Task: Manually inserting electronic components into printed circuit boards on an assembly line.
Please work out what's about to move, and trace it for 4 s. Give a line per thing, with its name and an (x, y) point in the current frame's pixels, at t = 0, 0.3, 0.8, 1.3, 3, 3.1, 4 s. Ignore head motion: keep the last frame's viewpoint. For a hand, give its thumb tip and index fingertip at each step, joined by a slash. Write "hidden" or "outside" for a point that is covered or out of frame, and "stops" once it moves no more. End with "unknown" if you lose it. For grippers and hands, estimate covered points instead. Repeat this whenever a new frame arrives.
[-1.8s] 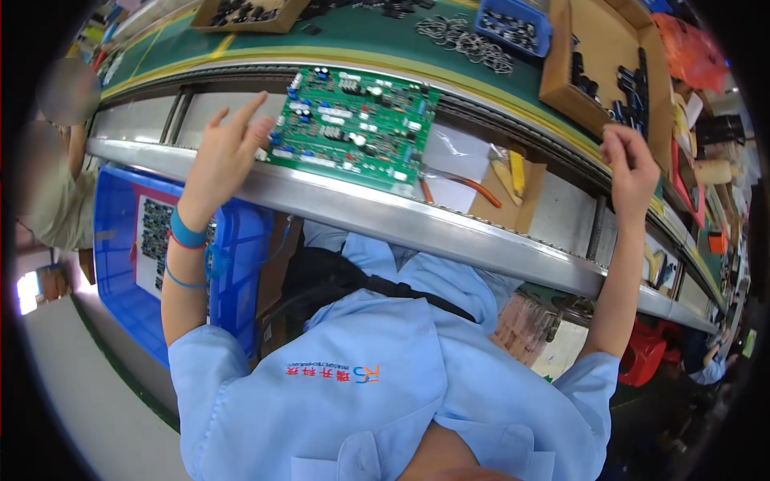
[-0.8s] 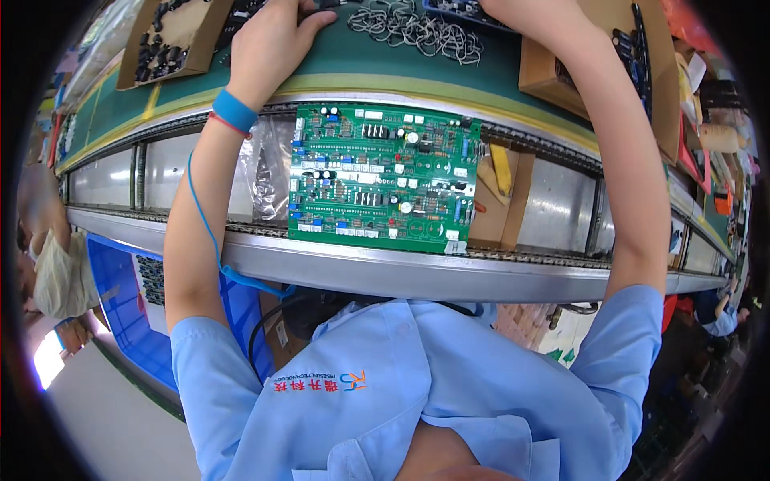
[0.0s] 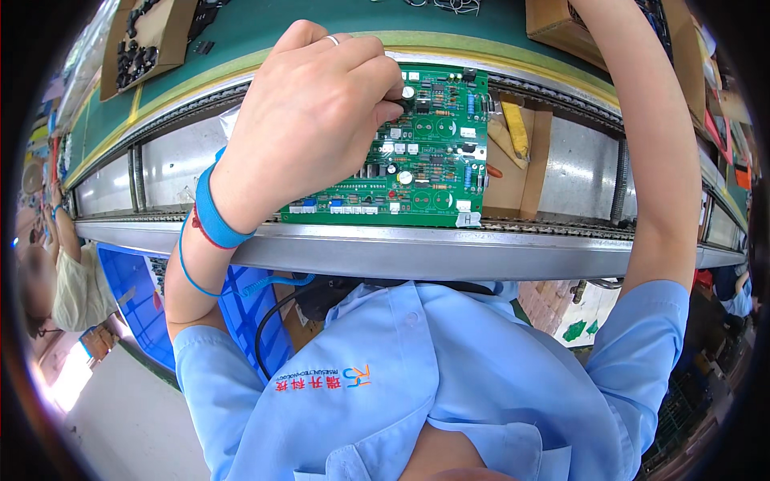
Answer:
left hand: (378, 106)/(380, 96) (386, 104)/(386, 98) (392, 106)/(398, 94) (234, 10)/outside outside outside (378, 192)/(377, 180)
right hand: outside outside (451, 12)/outside (439, 52)/(431, 32) outside unknown

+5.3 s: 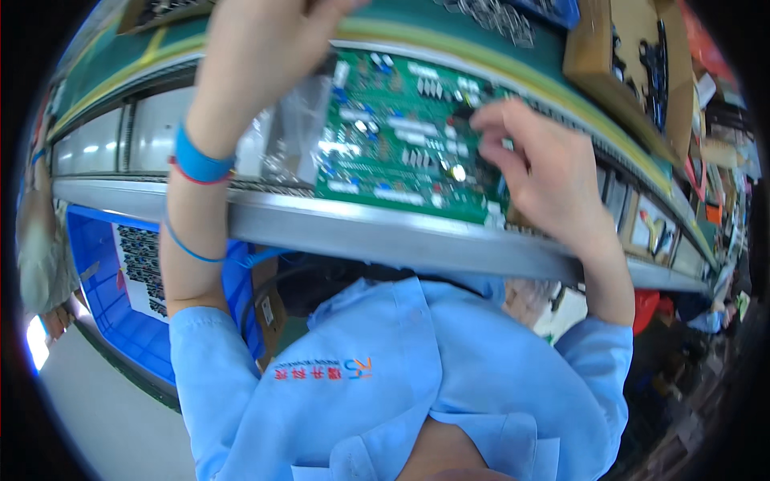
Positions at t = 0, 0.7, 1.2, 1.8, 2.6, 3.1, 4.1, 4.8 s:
black cylindrical inductor: hidden hidden hidden hidden (483, 89) (470, 133) (470, 118) hidden
left hand: outside outside outside outside (461, 75)/(466, 71) (449, 138)/(453, 118) (431, 124)/(461, 123) (424, 128)/(459, 123)
right hand: (493, 149)/(484, 130) (485, 158)/(483, 143) (493, 148)/(491, 125) (639, 56)/(640, 46) (622, 46)/(616, 45) (662, 116)/(637, 95) (516, 166)/(493, 140) (522, 166)/(502, 149)

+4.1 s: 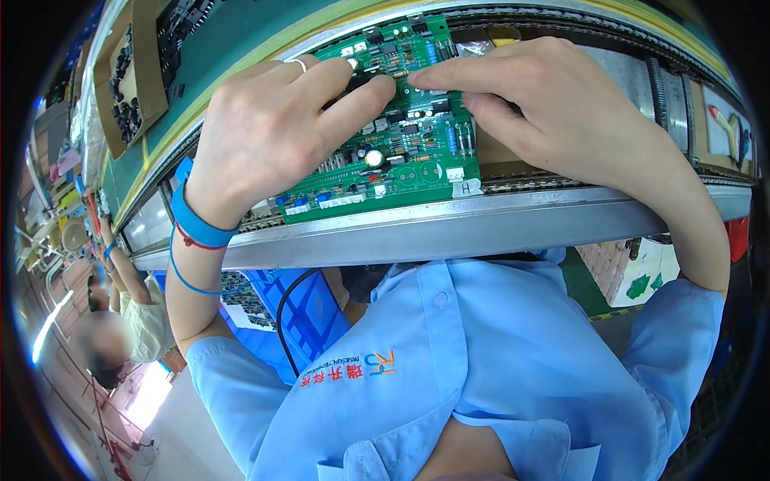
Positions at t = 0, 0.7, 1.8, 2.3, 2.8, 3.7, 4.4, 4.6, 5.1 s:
black cylindrical inductor: (365, 82) hidden (381, 88) stops
black cylindrical inductor: hidden hidden hidden hidden (367, 172) (393, 180) hidden hidden hidden
dark blue electrolytic capacitor: hidden hidden (413, 66) (407, 85) (385, 73) stops
dark blue electrolytic capacitor: hidden hidden hidden hidden (559, 88) hidden hidden (471, 129) (467, 126)
left hand: (339, 109)/(366, 89) (332, 119)/(364, 92) (193, 54)/(212, 37) (236, 64)/(251, 45) (358, 186)/(351, 158) (381, 180)/(380, 161) (373, 181)/(391, 164) (372, 186)/(391, 166) (373, 181)/(391, 157)
right hand: (475, 100)/(428, 82) (479, 96)/(449, 85) (435, 78)/(438, 59) (420, 97)/(434, 60) (483, 17)/(476, 47) (464, 89)/(437, 60) (474, 107)/(444, 74) (487, 141)/(457, 113) (489, 156)/(455, 125)

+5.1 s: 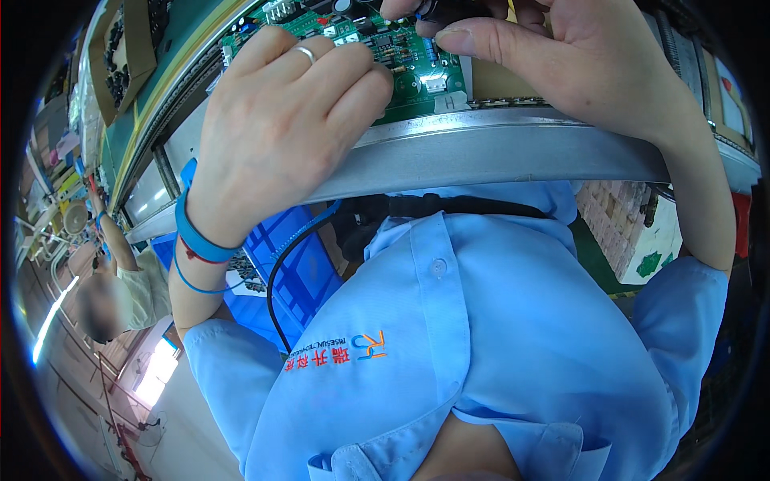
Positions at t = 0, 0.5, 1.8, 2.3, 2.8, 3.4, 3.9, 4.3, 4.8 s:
black cylindrical inductor: hidden (375, 111) (354, 99) stops
dark blue electrolytic capacitor: (440, 11) (437, 20) (424, 51) outside (424, 43) (390, 71) (387, 88) stops
small green daughter board: hidden hidden hidden hidden hidden hidden (201, 269) (203, 188) (197, 41)
small green daughter board: hidden hidden hidden hidden hidden hidden (178, 269) (163, 199) (117, 64)
left hand: (354, 106)/(370, 74) (348, 105)/(369, 76) (160, 199)/(147, 189) (258, 239)/(245, 231) (260, 235)/(250, 221) (255, 240)/(253, 227) (180, 272)/(178, 255) (166, 201)/(191, 153) (95, 50)/outside
right hand: (474, 50)/(429, 15) (457, 35)/(422, 4) (425, 33)/(432, 27) outside (453, 28)/(445, 10) (443, 62)/(387, 56) (438, 51)/(352, 1) (214, 148)/(197, 96) outside

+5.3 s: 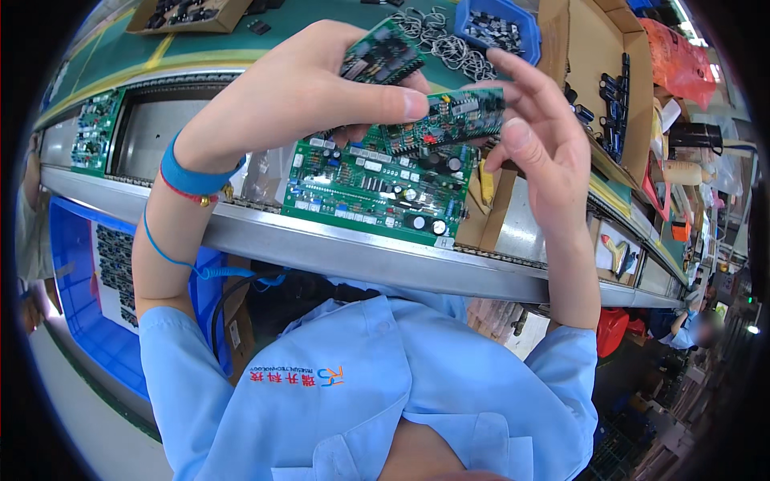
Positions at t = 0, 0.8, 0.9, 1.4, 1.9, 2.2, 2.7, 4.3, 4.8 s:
small green daughter board: (443, 119) (350, 121) (350, 120) (345, 120) (390, 30) (394, 21) (389, 27) (342, 125) (344, 121)
small green daughter board: (379, 60) hidden hidden hidden outside outside (347, 2) hidden hidden
left hand: (425, 107)/(414, 102) outside outside (333, 1)/outside (366, 2)/(357, 9) (382, 17)/(370, 14) (373, 20)/(366, 17) outside unknown
right hand: (499, 111)/(486, 61) (403, 123)/(400, 104) (403, 123)/(399, 106) (402, 121)/(399, 106) (435, 59)/(448, 45) (431, 52)/(440, 41) (436, 55)/(446, 40) (399, 123)/(393, 115) (400, 121)/(391, 105)

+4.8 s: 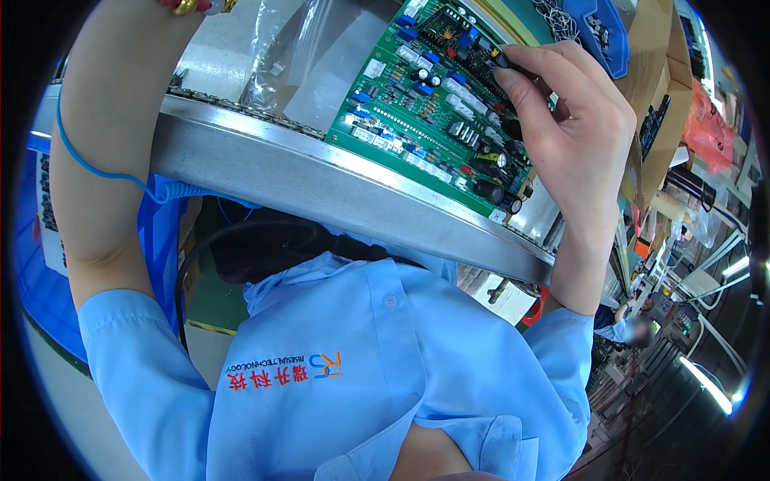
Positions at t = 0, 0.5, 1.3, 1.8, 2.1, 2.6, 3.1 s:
right hand: (506, 74)/(507, 52) (511, 75)/(511, 55) (511, 74)/(512, 51) (510, 74)/(509, 53) (507, 76)/(504, 55) (509, 79)/(505, 54) (626, 72)/(627, 38)

